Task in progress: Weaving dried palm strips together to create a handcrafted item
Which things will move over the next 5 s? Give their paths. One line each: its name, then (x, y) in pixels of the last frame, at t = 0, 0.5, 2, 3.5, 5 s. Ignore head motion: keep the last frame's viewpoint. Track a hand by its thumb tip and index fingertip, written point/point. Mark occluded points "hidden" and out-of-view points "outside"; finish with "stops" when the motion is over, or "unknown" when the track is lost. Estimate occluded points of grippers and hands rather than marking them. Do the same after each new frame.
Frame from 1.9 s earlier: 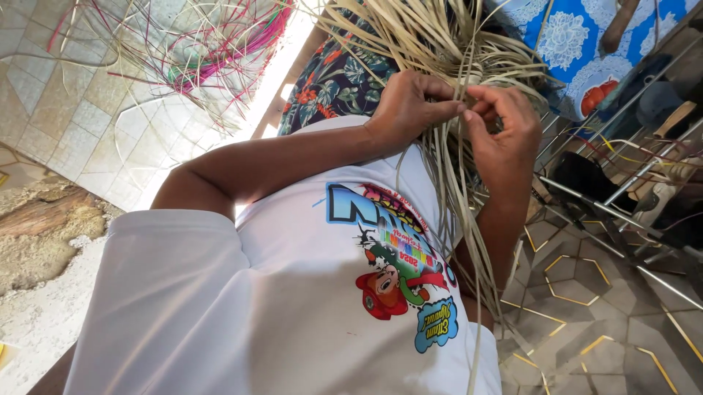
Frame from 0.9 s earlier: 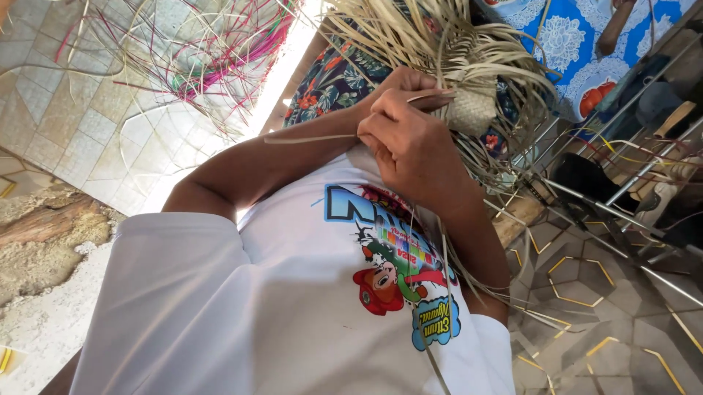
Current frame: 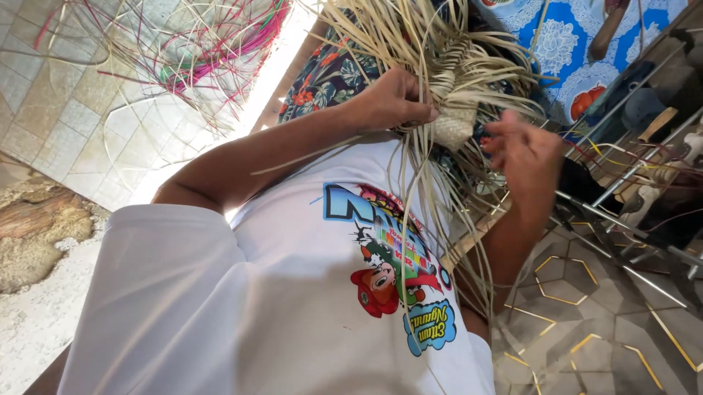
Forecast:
partly woven palm strip piece: (456, 88) (476, 89) (457, 87) (467, 66) (466, 68)
left hand: (437, 116)/(425, 122) (439, 126)/(435, 127) (418, 99)/(400, 107) (429, 114)/(425, 122) (430, 107)/(430, 116)
right hand: (502, 114)/(484, 130) (489, 112)/(476, 110) (481, 133)/(468, 137) (437, 88)/(447, 92) (465, 87)/(475, 85)

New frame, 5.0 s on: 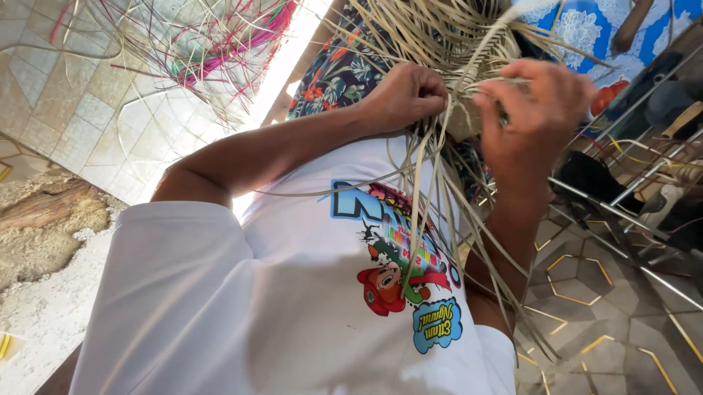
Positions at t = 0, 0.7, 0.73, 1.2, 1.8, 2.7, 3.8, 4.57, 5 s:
partly woven palm strip piece: (479, 66) (477, 62) (476, 62) (476, 69) (480, 76) (477, 72) (489, 58) (495, 73) (496, 73)
left hand: (441, 106)/(440, 115) (439, 104)/(434, 113) (439, 104)/(434, 113) (442, 111)/(435, 111) outside/(440, 9) (461, 99)/(428, 106) (446, 104)/(437, 112) (453, 95)/(446, 84) (457, 71)/(438, 77)
right hand: (477, 86)/(487, 84) (467, 73)/(476, 90) (464, 78)/(477, 93) (437, 147)/(444, 127) (424, 148)/(420, 144) (486, 263)/(462, 261) (403, 89)/(404, 96) (360, 138)/(351, 111) (537, 108)/(495, 126)

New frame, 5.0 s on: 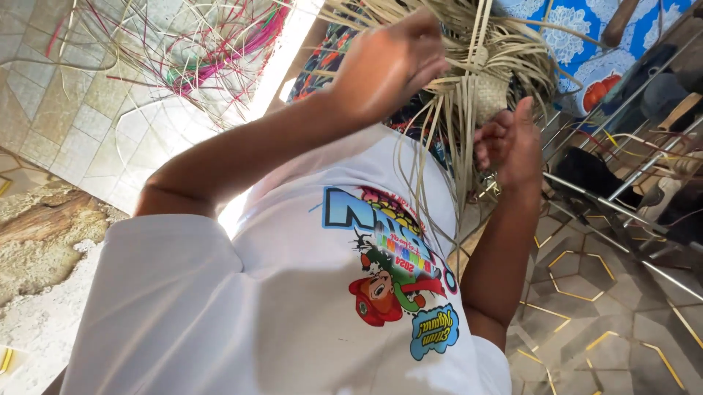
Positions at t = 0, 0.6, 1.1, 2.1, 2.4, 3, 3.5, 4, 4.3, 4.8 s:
partly woven palm strip piece: (488, 66) (458, 70) (451, 71) (445, 62) (449, 64) (468, 65) (460, 67) (464, 53) (460, 55) (459, 63)
left hand: (448, 64)/(429, 71) (434, 90)/(422, 97) (405, 90)/(405, 103) (410, 97)/(411, 101) (417, 103)/(411, 107) (439, 99)/(434, 107) (430, 98)/(435, 104) (433, 90)/(420, 99) (428, 94)/(423, 102) (440, 92)/(428, 101)
right hand: (531, 100)/(489, 119) (456, 119)/(455, 125) (451, 119)/(458, 117) (406, 119)/(405, 117) (405, 138)/(406, 138) (439, 131)/(442, 138) (462, 46)/(459, 53) (444, 62)/(452, 66) (431, 119)/(431, 117) (448, 136)/(451, 134)

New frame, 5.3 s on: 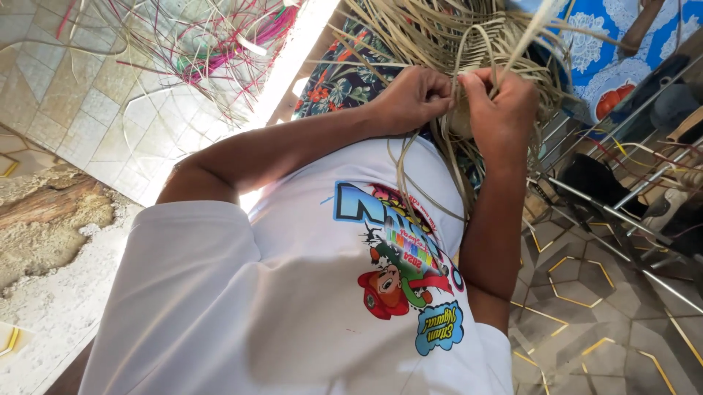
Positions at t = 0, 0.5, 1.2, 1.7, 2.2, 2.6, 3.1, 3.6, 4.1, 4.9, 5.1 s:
partly woven palm strip piece: (479, 64) (477, 64) (479, 57) (480, 62) (477, 65) (481, 64) (486, 63) (495, 67) (490, 74) (493, 62) (489, 69)
left hand: (452, 103)/(444, 113) (444, 104)/(434, 111) (447, 101)/(442, 107) (465, 100)/(455, 104) (458, 96)/(434, 102) (460, 96)/(450, 89) (451, 98)/(452, 99) (470, 85)/(458, 88) (467, 90)/(429, 101) (470, 62)/(447, 65) (465, 76)/(427, 72)
right hand: (468, 76)/(466, 81) (466, 104)/(471, 90) (474, 80)/(477, 86) (444, 135)/(452, 137) outside (464, 106)/(463, 88) (464, 106)/(474, 102) (344, 121)/(352, 123) (325, 138)/(333, 153) (520, 83)/(488, 114) (490, 99)/(486, 129)

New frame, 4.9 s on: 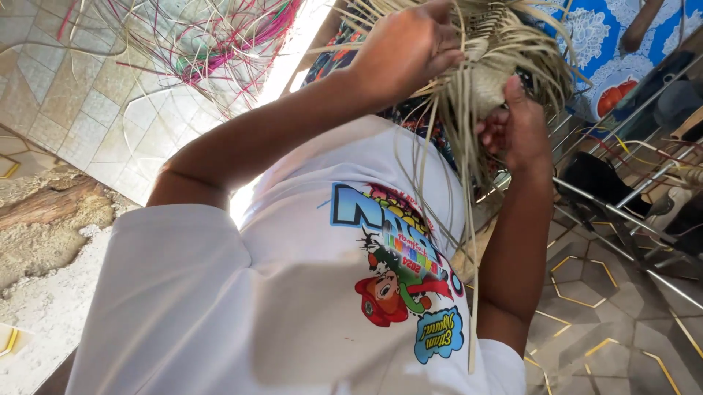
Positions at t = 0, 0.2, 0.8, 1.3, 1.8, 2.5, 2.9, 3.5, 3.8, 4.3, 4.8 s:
partly woven palm strip piece: (488, 57) (483, 64) (458, 67) (461, 49) (473, 41) (467, 65) (468, 63) (462, 60) (462, 54) (471, 50) (472, 60)
left hand: (464, 57)/(441, 60) (460, 72)/(421, 68) (418, 89)/(407, 97) (407, 87)/(393, 92) (423, 95)/(412, 97) (425, 99)/(422, 105) (434, 98)/(428, 104) (429, 92)/(427, 97) (433, 89)/(421, 101) (440, 94)/(432, 101) (434, 92)/(420, 99)
right hand: (515, 78)/(484, 110) (486, 95)/(482, 126) (450, 111)/(459, 116) (430, 84)/(424, 79) (439, 65)/(445, 66) (502, 103)/(482, 119) (444, 113)/(442, 129) (469, 56)/(466, 62) (445, 76)/(451, 73) (430, 136)/(436, 144) (457, 102)/(454, 113)

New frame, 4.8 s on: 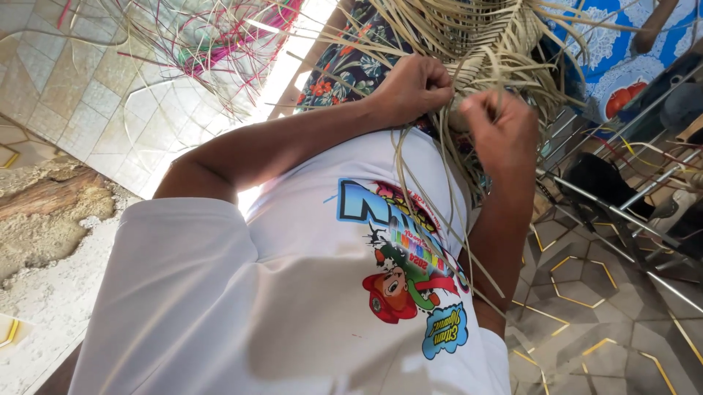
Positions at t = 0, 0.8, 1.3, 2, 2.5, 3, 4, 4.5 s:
partly woven palm strip piece: (483, 61) (485, 55) (486, 58) (486, 63) (489, 55) (490, 54) (515, 65) (532, 80)
left hand: (443, 93)/(429, 100) (451, 89)/(441, 98) (460, 81)/(444, 92) (463, 86)/(442, 94) (460, 87)/(442, 93) (457, 88)/(452, 85) (476, 88)/(447, 98) (482, 106)/(463, 109)
right hand: (468, 104)/(463, 115) (467, 71)/(489, 74) (461, 103)/(467, 106) (626, 137)/(601, 124) (460, 100)/(470, 80) (459, 103)/(464, 71) (322, 108)/(326, 115) (254, 153)/(262, 161)

